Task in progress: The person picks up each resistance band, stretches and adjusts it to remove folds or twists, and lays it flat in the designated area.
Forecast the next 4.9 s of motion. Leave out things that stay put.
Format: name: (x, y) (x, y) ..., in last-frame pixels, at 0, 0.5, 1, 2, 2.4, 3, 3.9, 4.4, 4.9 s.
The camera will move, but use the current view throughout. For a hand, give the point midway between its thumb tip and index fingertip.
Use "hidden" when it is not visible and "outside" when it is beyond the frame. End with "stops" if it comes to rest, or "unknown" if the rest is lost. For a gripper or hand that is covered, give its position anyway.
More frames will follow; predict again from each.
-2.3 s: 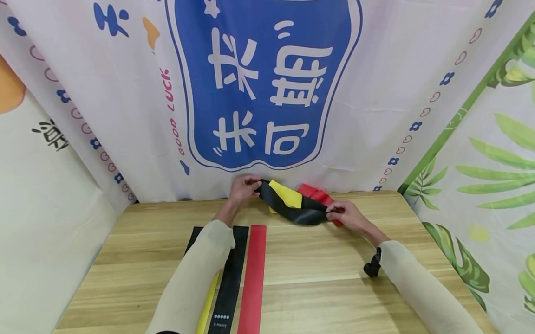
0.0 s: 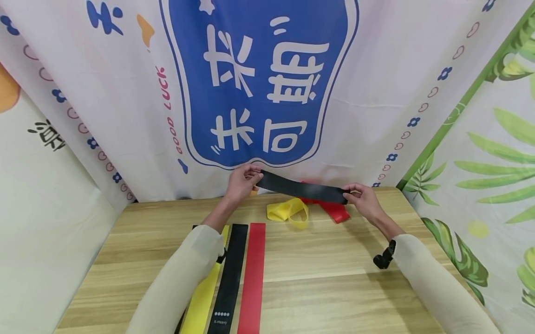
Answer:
black resistance band: (302, 190) (300, 198) (298, 209) (294, 226) (294, 237) (286, 246) (278, 261) (278, 271) (280, 273)
left hand: (256, 173) (252, 186) (248, 212) (247, 248) (252, 265) (260, 291) (269, 318) (272, 325) (273, 326)
right hand: (336, 192) (334, 195) (332, 194) (324, 198) (317, 198) (298, 199) (274, 210) (270, 219) (272, 222)

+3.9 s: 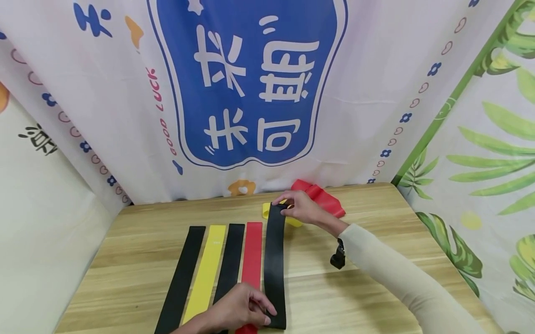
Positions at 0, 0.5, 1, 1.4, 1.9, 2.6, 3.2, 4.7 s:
black resistance band: (274, 260) (274, 269) (276, 271) stops
yellow resistance band: (267, 211) (267, 211) (267, 211) (267, 211) (267, 211) (267, 211) (267, 211) (277, 210)
left hand: (266, 316) (269, 323) (270, 324) (268, 325) (270, 326) (267, 330) (266, 317) (249, 217)
right hand: (269, 209) (265, 218) (268, 221) (268, 223) (267, 225) (267, 226) (272, 229) (301, 206)

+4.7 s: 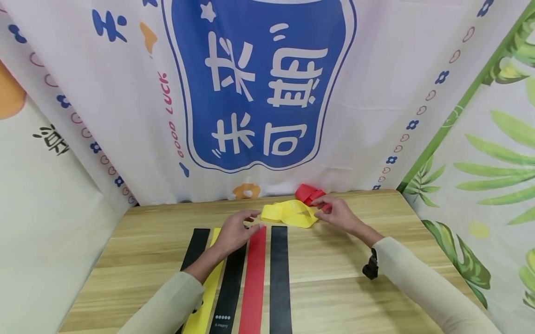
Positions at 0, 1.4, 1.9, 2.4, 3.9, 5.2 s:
left hand: (254, 220) (275, 211) (274, 209) (273, 208) (268, 213) (262, 211)
right hand: (306, 210) (295, 205) (295, 204) (300, 203) (285, 207) (287, 202)

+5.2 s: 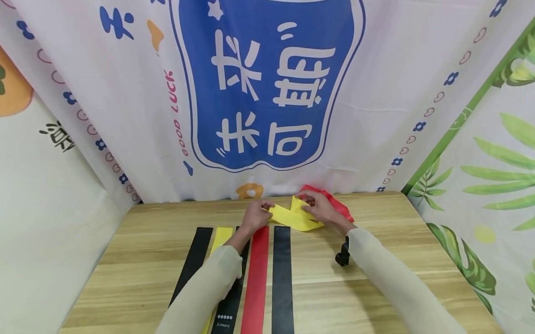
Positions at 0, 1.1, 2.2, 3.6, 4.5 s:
yellow resistance band: (295, 216) (290, 209) (291, 206) (291, 217) (293, 207)
left hand: (266, 211) (248, 207) (243, 206) (252, 208) (246, 209)
right hand: (291, 202) (318, 203) (326, 203) (317, 206) (327, 203)

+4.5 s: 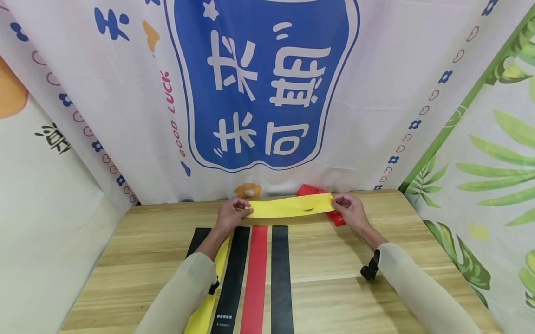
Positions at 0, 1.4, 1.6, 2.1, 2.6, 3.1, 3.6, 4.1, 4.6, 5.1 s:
yellow resistance band: (291, 206) (294, 213) (295, 214) (295, 215) (296, 216) (299, 219) (302, 220) (304, 225) (308, 229) (306, 238)
left hand: (244, 209) (244, 217) (244, 220) (249, 220) (252, 223) (256, 234) (261, 244) (272, 258) (284, 268) (290, 281)
right hand: (324, 202) (328, 203) (329, 203) (330, 200) (328, 199) (328, 195) (325, 191) (321, 189) (317, 187) (310, 191)

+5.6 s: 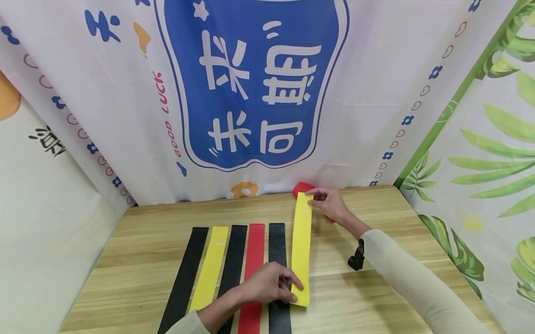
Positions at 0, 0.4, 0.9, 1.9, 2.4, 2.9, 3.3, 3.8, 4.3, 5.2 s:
yellow resistance band: (301, 247) (300, 256) (300, 266) (299, 273) stops
left hand: (292, 295) (294, 304) (296, 314) (297, 327) (296, 327) (295, 322) (290, 289) (282, 247) (276, 213) (281, 197)
right hand: (299, 198) (296, 206) (291, 215) (288, 223) (288, 225) (290, 223) (295, 219) (307, 218) (319, 213) (323, 213)

